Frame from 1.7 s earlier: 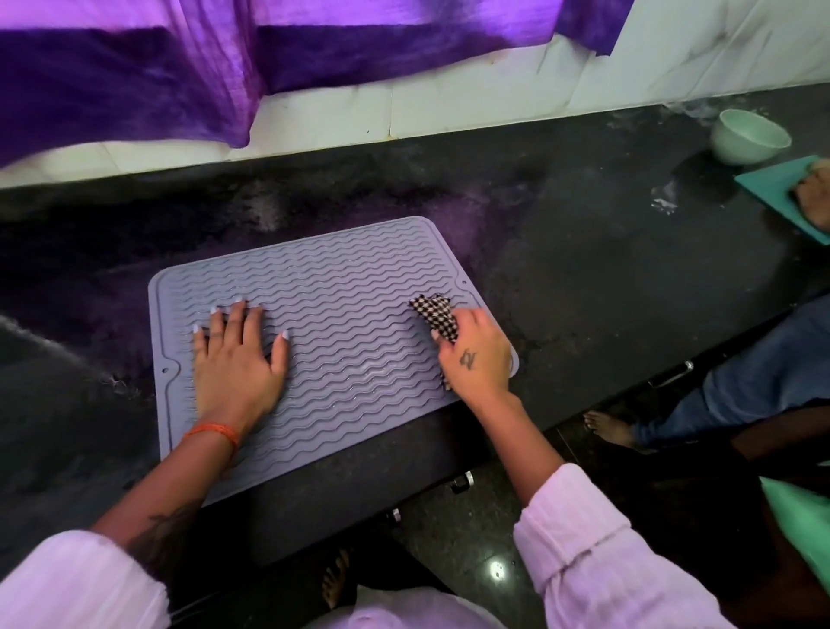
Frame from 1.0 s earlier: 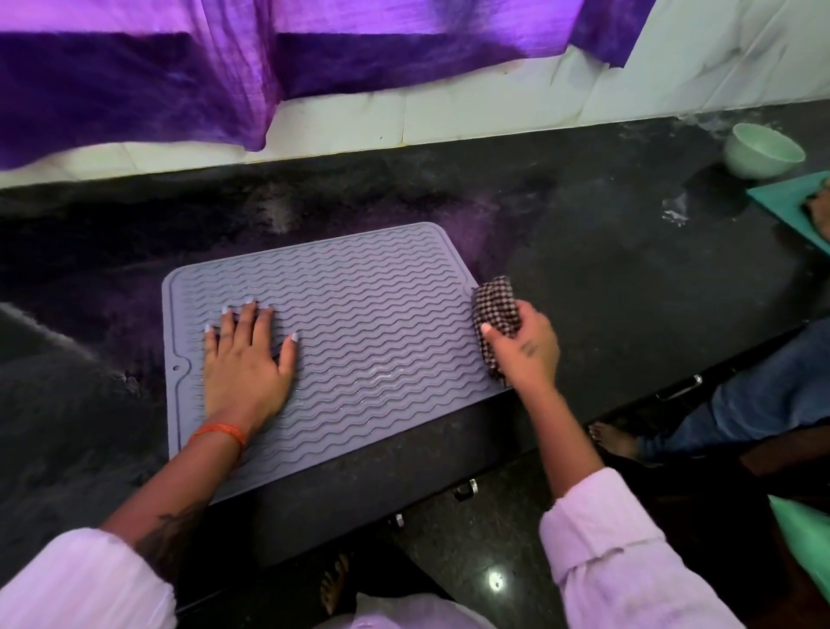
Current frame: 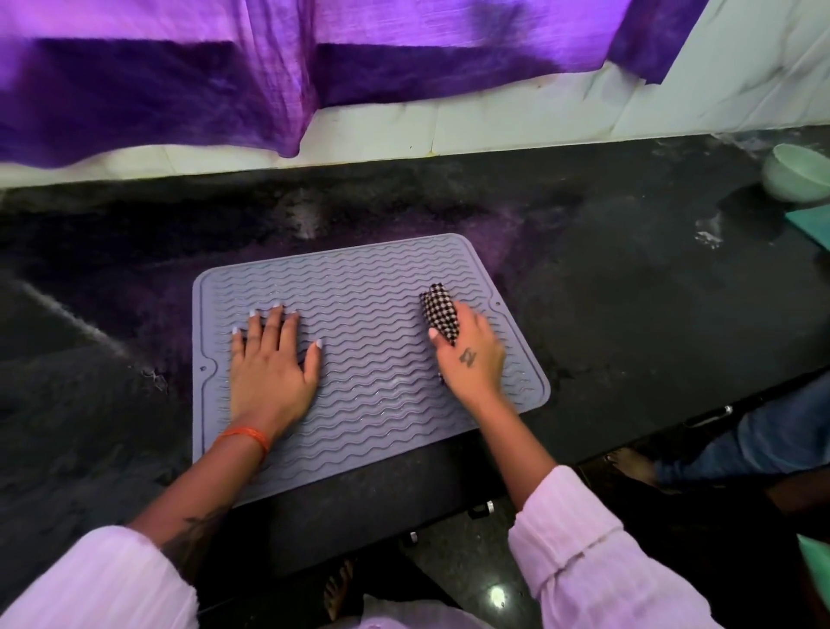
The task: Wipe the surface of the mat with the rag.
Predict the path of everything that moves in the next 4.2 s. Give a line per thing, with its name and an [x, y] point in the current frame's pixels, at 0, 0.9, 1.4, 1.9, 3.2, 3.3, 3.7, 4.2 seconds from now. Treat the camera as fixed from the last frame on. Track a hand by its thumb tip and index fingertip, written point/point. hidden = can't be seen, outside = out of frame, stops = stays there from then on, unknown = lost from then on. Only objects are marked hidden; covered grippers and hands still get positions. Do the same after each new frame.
black and white checkered rag: [441, 318] [421, 315] [384, 335] [458, 276] [305, 269] [271, 275] [179, 307] [480, 299]
left hand: [317, 339]/[289, 309] [316, 338]/[291, 306] [316, 335]/[292, 305] [197, 337]/[190, 318] [203, 345]/[185, 326] [203, 345]/[184, 325] [183, 356]/[168, 323] [182, 355]/[176, 325]
right hand: [431, 329]/[449, 303] [417, 296]/[421, 297] [377, 328]/[399, 309] [475, 261]/[444, 261] [296, 288]/[293, 257] [263, 299]/[259, 263] [177, 320]/[170, 281] [472, 315]/[485, 278]

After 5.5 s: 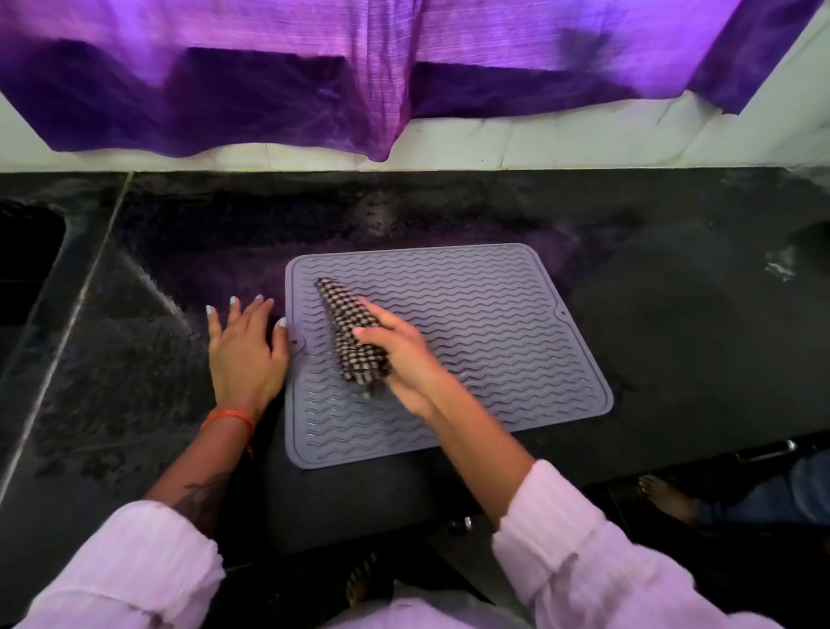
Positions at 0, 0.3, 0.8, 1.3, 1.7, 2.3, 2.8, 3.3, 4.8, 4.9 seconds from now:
black and white checkered rag: [353, 335] [553, 315] [513, 341] [335, 362] [337, 387] [563, 362] [387, 386] [316, 416] [305, 273] [309, 262]
left hand: [279, 318]/[268, 300] [281, 327]/[273, 308] [282, 329]/[277, 309] [275, 323]/[278, 310] [274, 317]/[280, 317] [288, 323]/[280, 320] [287, 322]/[283, 320] [272, 315]/[276, 320] [291, 329]/[286, 323] [291, 330]/[285, 324]
right hand: [353, 338]/[351, 304] [549, 344]/[552, 305] [503, 373]/[502, 338] [315, 398]/[321, 352] [336, 391]/[333, 353] [558, 395]/[561, 363] [371, 415]/[379, 371] [321, 412]/[321, 375] [319, 273]/[298, 258] [322, 261]/[300, 248]

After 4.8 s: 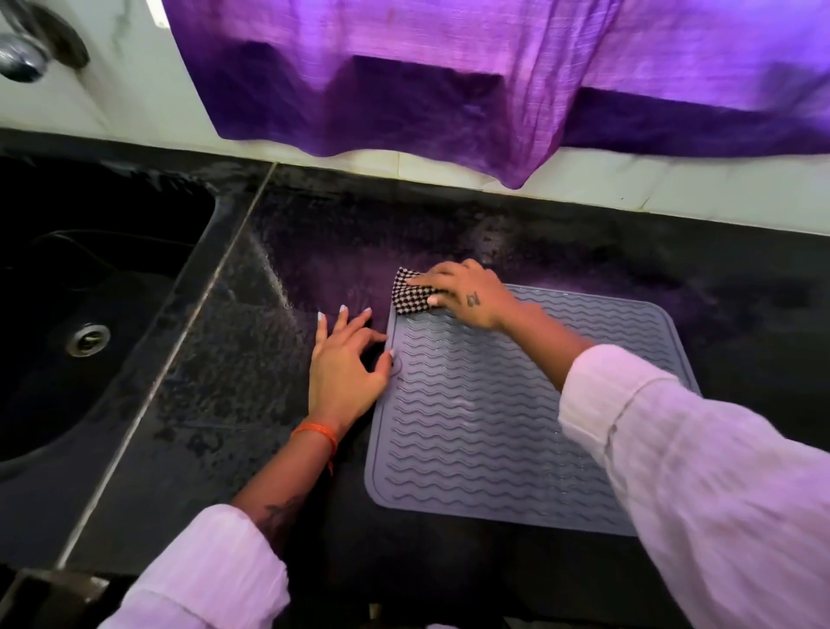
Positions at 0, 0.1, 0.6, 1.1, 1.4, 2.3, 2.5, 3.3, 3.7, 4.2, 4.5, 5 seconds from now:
black and white checkered rag: [414, 292] [419, 282] [419, 313] [416, 329] [411, 353] [393, 432] [393, 437] [410, 503] [478, 506] [497, 498] [498, 466] [502, 399]
left hand: [390, 348]/[387, 341] [390, 349]/[385, 341] [382, 345]/[384, 341] [386, 338]/[380, 313] [380, 333]/[378, 312] [381, 334]/[381, 318] [383, 332]/[382, 319] [391, 341]/[382, 321] [406, 351]/[388, 322] [408, 352]/[389, 321] stops
right hand: [428, 295]/[410, 275] [434, 283]/[415, 265] [434, 322]/[412, 298] [433, 336]/[408, 313] [432, 370]/[405, 341] [417, 448]/[387, 419] [413, 449]/[384, 420] [435, 511]/[407, 485] [500, 521]/[470, 487] [522, 511]/[490, 478] [521, 482]/[490, 449] [521, 412]/[498, 382]

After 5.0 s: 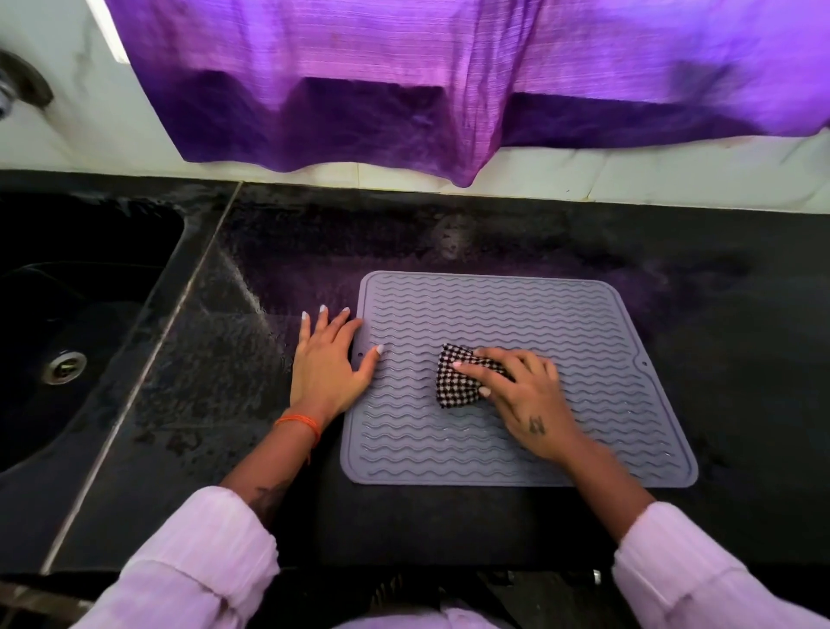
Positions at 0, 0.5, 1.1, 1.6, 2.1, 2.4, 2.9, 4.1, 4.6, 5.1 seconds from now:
black and white checkered rag: [464, 376] [459, 358] [456, 321] [453, 307] [456, 285] [475, 277] [493, 308] [510, 398] [525, 436] [550, 461]
left hand: [379, 343]/[358, 315] [381, 344]/[359, 315] [414, 342]/[386, 295] [420, 347]/[388, 297] [422, 348]/[391, 297] [423, 347]/[391, 297] [423, 349]/[391, 299] [424, 351]/[390, 302] [437, 344]/[404, 300] [461, 360]/[436, 321]
right hand: [482, 386]/[459, 360] [476, 368]/[456, 345] [474, 330]/[455, 307] [468, 316]/[449, 296] [474, 286]/[455, 271] [493, 283]/[477, 265] [516, 316]/[498, 296] [534, 417]/[514, 389] [547, 458]/[524, 426] [576, 468]/[546, 446]

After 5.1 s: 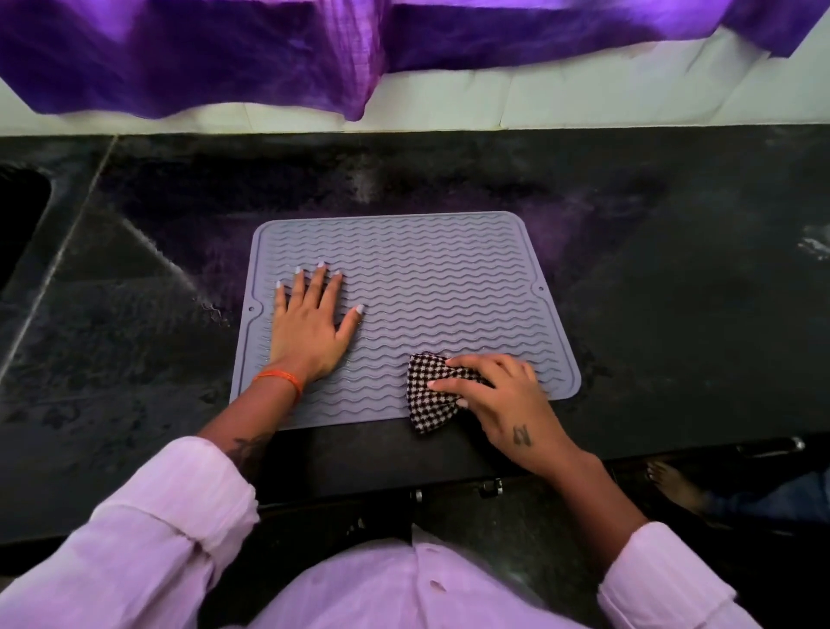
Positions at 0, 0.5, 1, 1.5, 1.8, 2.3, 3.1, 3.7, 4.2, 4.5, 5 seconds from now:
black and white checkered rag: [438, 390] [462, 350] [460, 326] [450, 283] [446, 271] [443, 233] [487, 222] [493, 237] [501, 282] [503, 292] [498, 319]
right hand: [462, 394]/[436, 377] [489, 361]/[460, 337] [490, 336]/[459, 314] [475, 288]/[448, 271] [471, 277]/[445, 257] [466, 241]/[445, 220] [502, 231]/[495, 210] [499, 248]/[502, 224] [509, 301]/[509, 269] [508, 312]/[505, 280] [507, 339]/[502, 312]

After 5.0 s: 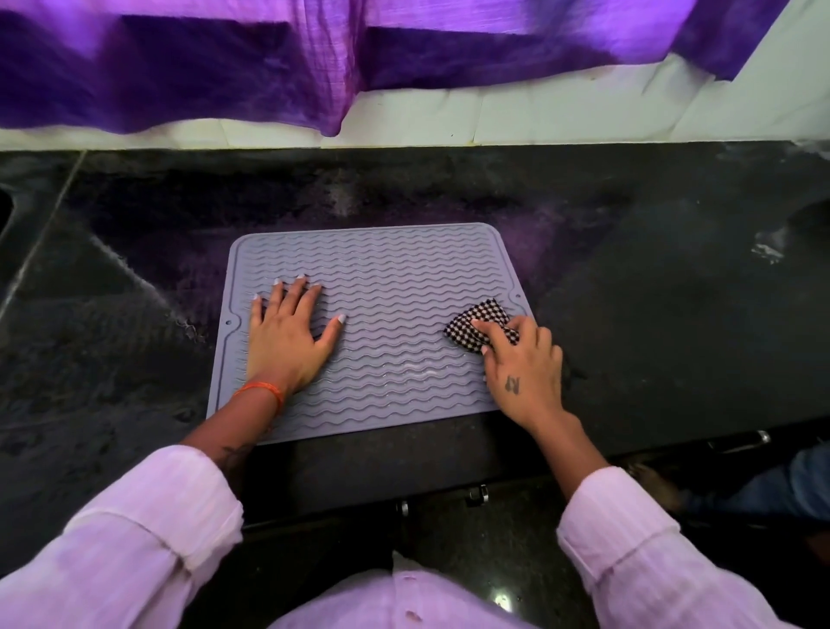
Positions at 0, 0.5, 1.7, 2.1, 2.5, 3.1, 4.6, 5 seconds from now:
black and white checkered rag: [477, 327] [509, 348] [515, 297] [484, 331] [477, 355] [425, 380] [271, 398] [241, 388]
left hand: [340, 313]/[315, 283] [339, 313]/[314, 283] [339, 315]/[316, 285] [339, 316]/[315, 284] [339, 315]/[314, 282] [340, 314]/[315, 284] [215, 340]/[180, 315] [218, 337]/[181, 310]
right hand: [487, 346]/[481, 320] [509, 340]/[492, 322] [546, 319]/[519, 293] [517, 340]/[484, 314] [505, 369]/[476, 332] [440, 381]/[424, 342] [267, 386]/[251, 367] [244, 407]/[240, 372]

